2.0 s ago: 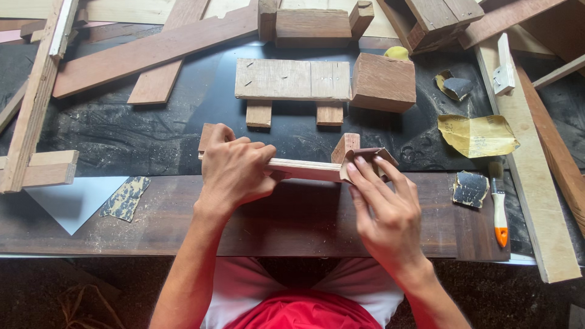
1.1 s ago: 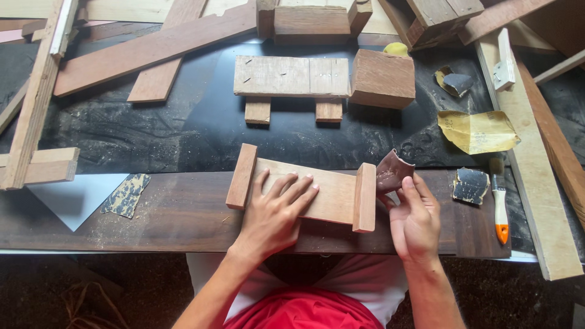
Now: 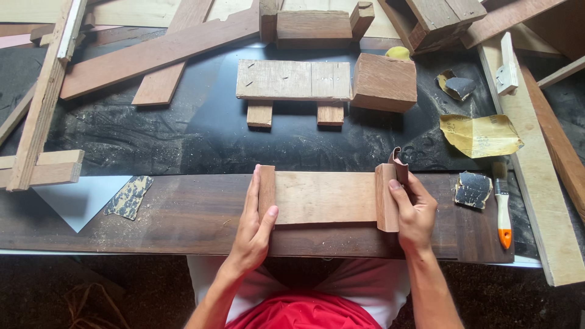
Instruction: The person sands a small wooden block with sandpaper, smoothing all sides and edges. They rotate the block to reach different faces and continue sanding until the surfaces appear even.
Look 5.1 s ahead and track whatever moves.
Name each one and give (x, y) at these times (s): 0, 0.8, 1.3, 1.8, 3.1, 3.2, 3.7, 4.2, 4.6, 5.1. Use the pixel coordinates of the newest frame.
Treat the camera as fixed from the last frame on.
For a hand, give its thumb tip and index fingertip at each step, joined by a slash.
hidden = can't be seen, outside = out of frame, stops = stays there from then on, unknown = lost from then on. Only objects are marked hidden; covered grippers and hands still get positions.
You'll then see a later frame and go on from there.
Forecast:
plywood board with two block legs: (324, 197) (324, 177) (326, 177) (330, 172) (330, 124) (330, 123) (323, 101) stops
folded reddish-brown sandpaper: (399, 167) (407, 150) (401, 154) (390, 147) hidden hidden (390, 155) stops
left hand: (275, 209)/(256, 171) (274, 215)/(250, 156) (276, 218)/(263, 174) (276, 211)/(266, 166) (278, 164)/(266, 109) (279, 162)/(264, 108) (272, 171)/(236, 120) (269, 205)/(245, 164) (262, 210)/(233, 168) (183, 226)/(133, 199)
right hand: (393, 184)/(394, 167) (405, 177)/(408, 159) (411, 162)/(420, 143) (435, 171)/(399, 150) (430, 126)/(401, 113) (433, 127)/(405, 112) (418, 153)/(420, 135) (377, 181)/(389, 159) (353, 189)/(363, 162) (256, 170)/(254, 140)

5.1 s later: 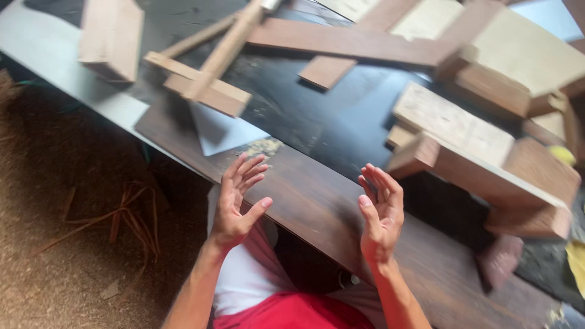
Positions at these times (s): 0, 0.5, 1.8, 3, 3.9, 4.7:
narrow hollow wooden box: (112, 37) (112, 37) (112, 37) (112, 37) (112, 37) (156, 35)
left hand: (269, 202)/(246, 154) (200, 177)/(163, 143) (188, 170)/(145, 141) (183, 157)/(141, 131) (144, 109)/(108, 89) (185, 87)/(166, 70)
right hand: (363, 198)/(377, 170) (265, 151)/(269, 123) (222, 147)/(223, 119) (220, 144)/(221, 115) (197, 99)/(203, 75) (180, 73)/(207, 51)

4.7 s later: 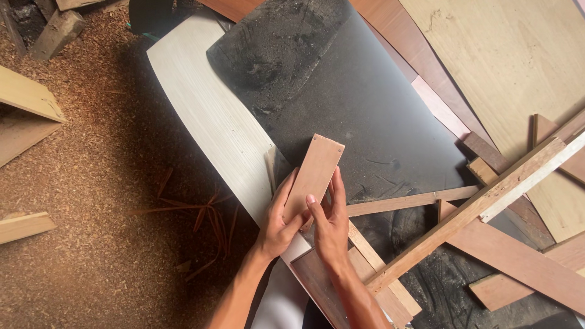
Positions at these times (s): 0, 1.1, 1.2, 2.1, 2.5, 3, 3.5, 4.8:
narrow hollow wooden box: (314, 179) (315, 257) (313, 266) outside outside outside outside outside
left hand: (307, 211)/(293, 170) (314, 280)/(288, 238) (314, 289)/(287, 244) outside/(319, 304) outside/(333, 322) outside outside outside
right hand: (310, 198)/(339, 168) (305, 267)/(332, 222) (305, 276)/(331, 230) outside/(363, 304) outside/(376, 324) outside outside outside

